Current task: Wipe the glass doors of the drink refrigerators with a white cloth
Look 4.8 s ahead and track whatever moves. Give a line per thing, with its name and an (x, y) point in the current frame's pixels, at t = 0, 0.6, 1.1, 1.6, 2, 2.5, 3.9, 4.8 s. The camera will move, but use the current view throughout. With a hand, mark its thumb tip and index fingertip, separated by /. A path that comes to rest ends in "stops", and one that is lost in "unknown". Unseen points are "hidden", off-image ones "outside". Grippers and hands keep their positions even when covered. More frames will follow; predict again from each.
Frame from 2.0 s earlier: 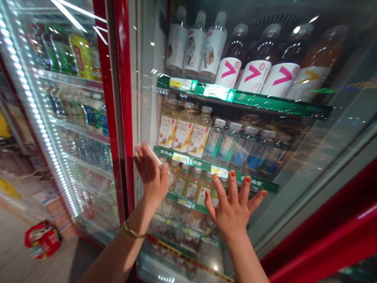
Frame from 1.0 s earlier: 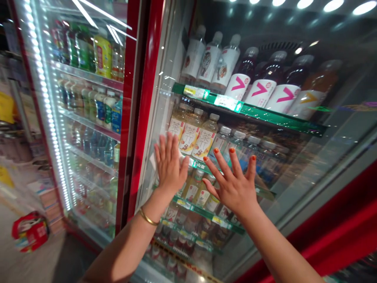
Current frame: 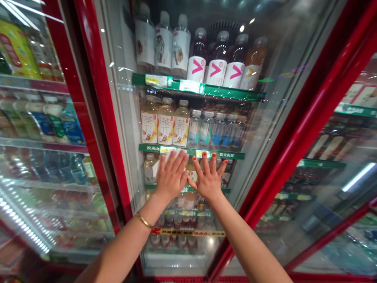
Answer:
white cloth: (165, 167) (172, 168) (179, 163) (173, 164) (174, 168) (158, 170) (167, 145) (186, 147)
left hand: (182, 171)/(181, 156) (185, 174)/(185, 159) (194, 167)/(193, 153) (189, 166)/(188, 151) (192, 171)/(186, 153) (176, 171)/(167, 158) (175, 149)/(159, 133) (197, 157)/(206, 139)
right hand: (188, 174)/(192, 158) (209, 173)/(214, 158) (211, 172)/(219, 159) (211, 172)/(219, 159) (207, 175)/(219, 159) (209, 174)/(221, 160) stops

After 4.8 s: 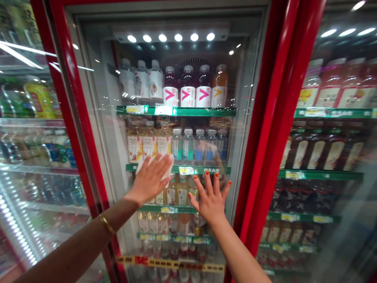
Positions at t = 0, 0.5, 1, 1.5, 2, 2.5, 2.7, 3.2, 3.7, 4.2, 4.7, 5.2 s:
white cloth: (158, 166) (171, 170) (185, 179) (195, 179) (168, 177) (170, 206) (131, 179) (148, 194) (137, 191) (126, 192) (130, 194) (140, 176)
left hand: (172, 174)/(174, 157) (179, 177)/(187, 161) (190, 186)/(203, 175) (200, 189)/(215, 179) (176, 184)/(182, 171) (175, 206)/(178, 193) (141, 179)/(123, 166) (160, 197)/(150, 184) (145, 191)/(130, 179) (141, 186)/(117, 177) (139, 192)/(122, 182) (153, 177)/(141, 162)
right hand: (191, 190)/(195, 176) (197, 196)/(207, 183) (198, 202)/(208, 193) (199, 209)/(214, 198) (200, 210)/(212, 200) (203, 201)/(204, 189) (203, 201)/(204, 189) (201, 198)/(203, 185) (167, 185)/(159, 170) (154, 177)/(143, 163) (155, 175)/(143, 161) (168, 180)/(158, 166)

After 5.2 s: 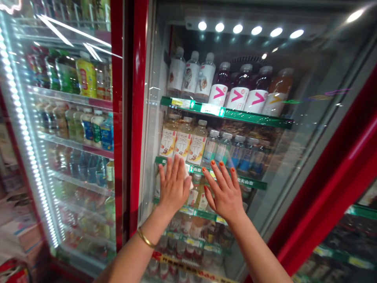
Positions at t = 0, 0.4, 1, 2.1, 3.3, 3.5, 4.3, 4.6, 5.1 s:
white cloth: (179, 174) (207, 174) (195, 164) (278, 177) (269, 178) (217, 200) (218, 179) (245, 167) (221, 144)
left hand: (190, 177)/(185, 159) (225, 187)/(238, 172) (207, 172)/(208, 152) (265, 198)/(281, 176) (194, 167)/(192, 148) (189, 169)/(190, 151) (181, 177)/(182, 162) (185, 181)/(181, 163) (178, 179)/(175, 163)
right hand: (206, 184)/(203, 168) (228, 193)/(233, 178) (231, 182)/(251, 167) (265, 217)/(275, 186) (239, 180)/(278, 172) (210, 200)/(224, 181) (212, 183)/(227, 167) (224, 170)/(246, 153) (204, 157)/(215, 134)

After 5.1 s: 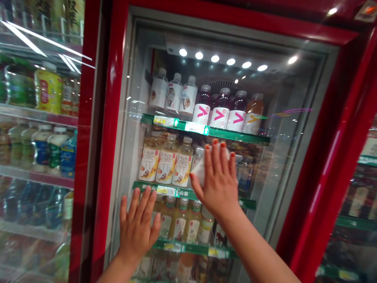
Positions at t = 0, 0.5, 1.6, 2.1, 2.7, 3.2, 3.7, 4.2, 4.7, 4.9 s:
white cloth: (207, 167) (188, 160) (220, 225) (256, 249) (241, 241) (226, 223) (220, 222) (214, 215) (211, 217) (212, 241)
left hand: (160, 212)/(155, 194) (158, 211)/(149, 195) (182, 202)/(185, 185) (180, 204)/(184, 186) (177, 204)/(182, 188) (165, 221)/(167, 205) (166, 223)/(168, 206) (160, 220)/(162, 207) (155, 224)/(157, 210) (155, 224)/(156, 211)
right hand: (190, 183)/(201, 157) (182, 179)/(186, 152) (209, 221)/(217, 201) (232, 238)/(260, 228) (227, 241)/(253, 230) (217, 224)/(246, 220) (209, 223)/(236, 219) (206, 214)/(230, 205) (204, 219)/(228, 206) (202, 236)/(222, 222)

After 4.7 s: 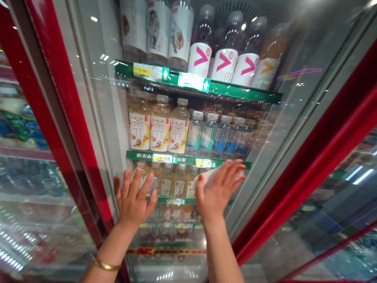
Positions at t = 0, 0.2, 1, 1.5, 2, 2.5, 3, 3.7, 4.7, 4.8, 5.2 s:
white cloth: (209, 178) (209, 196) (196, 180) (196, 186) (186, 190) (198, 190) (218, 187) (239, 161) (191, 180) (210, 189) (185, 182)
left hand: (154, 187)/(152, 175) (153, 187)/(152, 176) (154, 187)/(151, 176) (153, 187)/(151, 176) (153, 187)/(151, 177) (154, 187)/(151, 176) (154, 186)/(150, 177) (186, 161)/(191, 140) (153, 173)/(147, 157) (153, 177)/(148, 163) (152, 183)/(146, 169)
right hand: (201, 180)/(227, 167) (199, 193)/(219, 181) (190, 183)/(209, 168) (190, 188)/(207, 175) (180, 193)/(190, 178) (193, 186)/(211, 172) (209, 181)/(238, 169) (228, 167)/(252, 153) (187, 184)/(199, 164) (195, 185)/(213, 168) (173, 183)/(184, 166)

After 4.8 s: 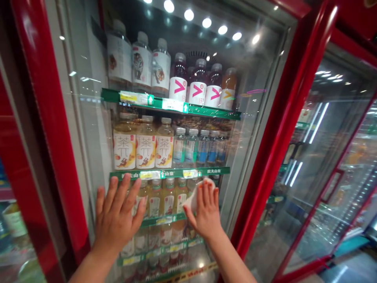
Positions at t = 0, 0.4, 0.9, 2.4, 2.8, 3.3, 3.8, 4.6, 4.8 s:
white cloth: (199, 197) (177, 195) (170, 192) (213, 160) (218, 184) (227, 187) (218, 189) (210, 208) (213, 182)
left hand: (144, 196)/(140, 181) (142, 202)/(138, 188) (136, 206)/(124, 191) (147, 193)/(138, 177) (145, 194)/(138, 178) (144, 194)/(138, 178) (143, 195)/(139, 180) (144, 197)/(138, 181) (162, 191)/(166, 176)
right hand: (186, 196)/(200, 177) (164, 198)/(175, 179) (159, 196)/(162, 174) (201, 169)/(216, 152) (209, 185)/(223, 171) (217, 190)/(237, 180) (206, 192)/(227, 181) (201, 205)/(217, 192) (202, 191)/(219, 176)

